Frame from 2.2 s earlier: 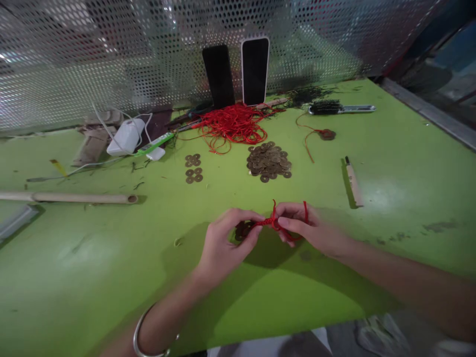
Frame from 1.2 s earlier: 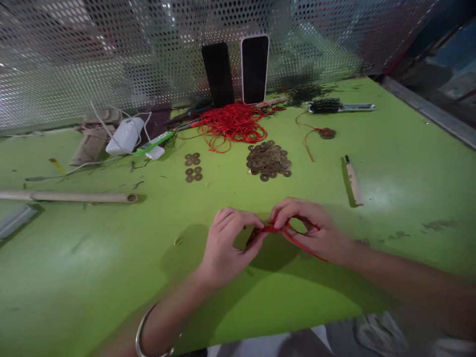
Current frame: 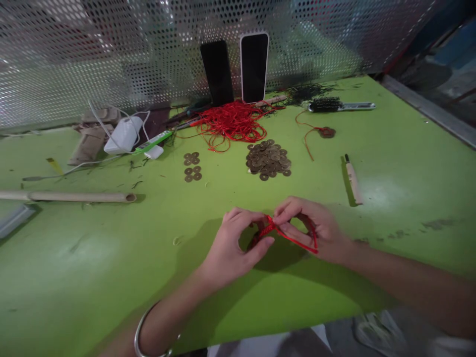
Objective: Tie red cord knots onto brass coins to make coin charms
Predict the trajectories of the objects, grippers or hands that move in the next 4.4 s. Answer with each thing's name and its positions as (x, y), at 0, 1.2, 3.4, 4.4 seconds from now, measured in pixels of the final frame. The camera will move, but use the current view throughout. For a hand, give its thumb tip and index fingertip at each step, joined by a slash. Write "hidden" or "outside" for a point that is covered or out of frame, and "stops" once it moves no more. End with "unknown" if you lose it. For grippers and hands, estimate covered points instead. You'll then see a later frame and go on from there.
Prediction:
red cord coin charm: (265, 229) (260, 226) (231, 200) (248, 195)
left hand: (269, 237)/(269, 225) (262, 227)/(266, 222) (237, 199)/(237, 196) (259, 196)/(259, 192)
right hand: (281, 226)/(278, 226) (267, 249)/(268, 250) unknown

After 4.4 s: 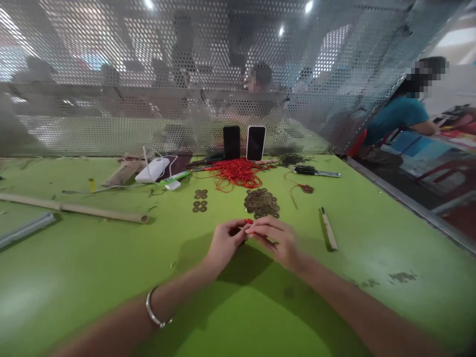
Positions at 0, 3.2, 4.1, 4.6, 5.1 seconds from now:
red cord coin charm: (245, 225) (245, 229) (247, 231) (251, 237) (256, 244)
left hand: (254, 228)/(254, 226) (253, 230)/(251, 233) (253, 231)/(252, 234) (257, 240)/(256, 244) (260, 246)/(261, 252)

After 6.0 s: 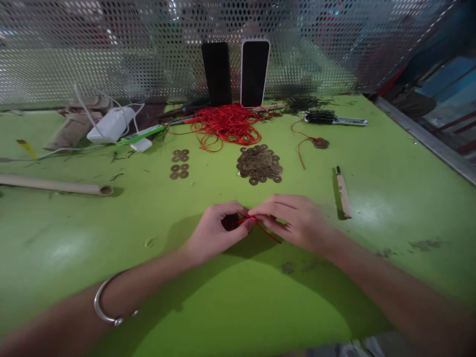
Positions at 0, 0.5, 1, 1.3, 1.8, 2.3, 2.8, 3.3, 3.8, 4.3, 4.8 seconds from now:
red cord coin charm: (247, 220) (248, 218) (248, 217) (248, 216) (247, 217) (247, 217) (248, 216) (248, 217) (247, 216) (242, 204) (234, 196)
left hand: (252, 223)/(251, 227) (254, 221)/(253, 226) (254, 222)/(253, 227) (253, 222)/(253, 226) (253, 222)/(252, 226) (253, 222)/(253, 226) (253, 222)/(253, 225) (254, 223)/(255, 225) (253, 222)/(253, 225) (247, 208)/(247, 207) (239, 195)/(241, 196)
right hand: (261, 218)/(252, 215) (260, 212)/(255, 211) (260, 214)/(255, 212) (259, 216)/(252, 210) (261, 213)/(252, 208) (261, 212)/(253, 209) (262, 211)/(256, 209) (262, 209)/(256, 208) (262, 211)/(257, 209) (254, 215)/(260, 219) (262, 220)/(277, 230)

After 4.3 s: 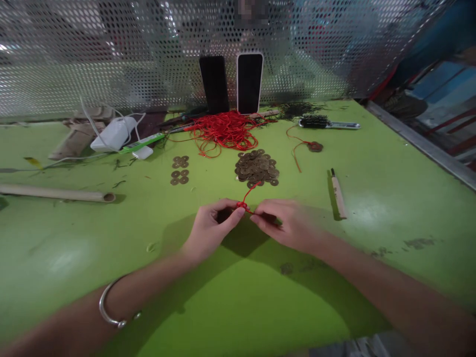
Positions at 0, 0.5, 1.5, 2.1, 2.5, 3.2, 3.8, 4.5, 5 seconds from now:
red cord coin charm: (240, 207) (232, 200) (248, 210) (245, 209) (245, 211) (243, 219) (244, 224) stops
left hand: (245, 211)/(246, 211) (237, 199)/(239, 200) (250, 216)/(248, 222) (249, 213)/(249, 214) (249, 215)/(251, 216) (245, 222)/(247, 215) (247, 227)/(245, 222) (245, 227)/(251, 219) (247, 228)/(251, 216)
right hand: (252, 218)/(258, 222) (260, 223)/(275, 232) (252, 203)/(252, 208) (250, 209)/(243, 204) (248, 215)/(247, 213) (250, 218)/(253, 215) (254, 220)/(254, 222) (255, 229)/(250, 220) (253, 230)/(250, 220)

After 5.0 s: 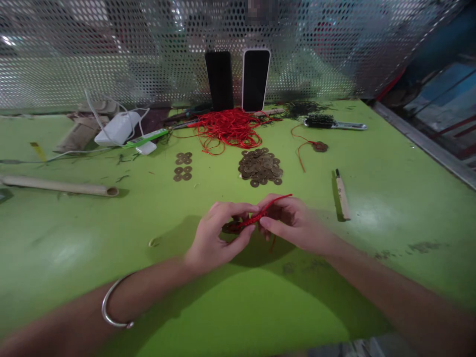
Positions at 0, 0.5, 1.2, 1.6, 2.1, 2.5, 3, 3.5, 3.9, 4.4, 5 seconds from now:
red cord coin charm: (248, 222) (254, 219) (255, 224) (257, 223) (257, 223) (254, 223) (250, 223) (242, 209) (242, 211) (243, 216) (242, 207)
left hand: (251, 225)/(255, 214) (250, 230)/(246, 215) (247, 224)/(250, 218) (247, 224)/(255, 220) (246, 224)/(254, 220) (248, 228)/(254, 214) (258, 225)/(259, 227) (243, 213)/(249, 218) (247, 214)/(255, 211) (251, 219)/(255, 218) (243, 211)/(253, 203)
right hand: (257, 227)/(254, 218) (259, 227)/(266, 215) (259, 228)/(262, 220) (260, 229)/(262, 217) (260, 230)/(260, 217) (259, 229)/(256, 216) (257, 227)/(251, 224) (264, 213)/(253, 207) (250, 235)/(250, 240) (259, 241)/(253, 244) (255, 230)/(240, 230)

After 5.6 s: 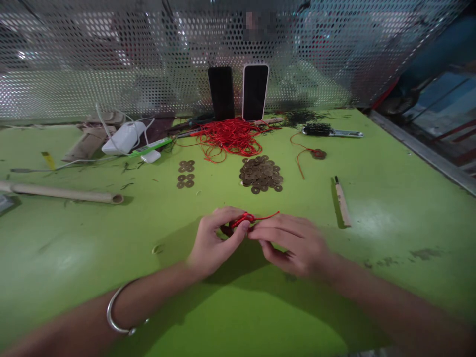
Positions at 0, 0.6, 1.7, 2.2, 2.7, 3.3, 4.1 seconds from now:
red cord coin charm: (243, 219) (246, 234) stops
left hand: (250, 223)/(254, 221) (258, 234)/(259, 241) (261, 242)/(259, 242) (259, 237)/(258, 241) (259, 237)/(256, 244) stops
right hand: (262, 239)/(250, 240) (264, 232)/(252, 229) (263, 231)/(260, 231) (264, 229)/(262, 230) (264, 232)/(259, 230) (265, 225)/(263, 226) (263, 229)/(257, 226)

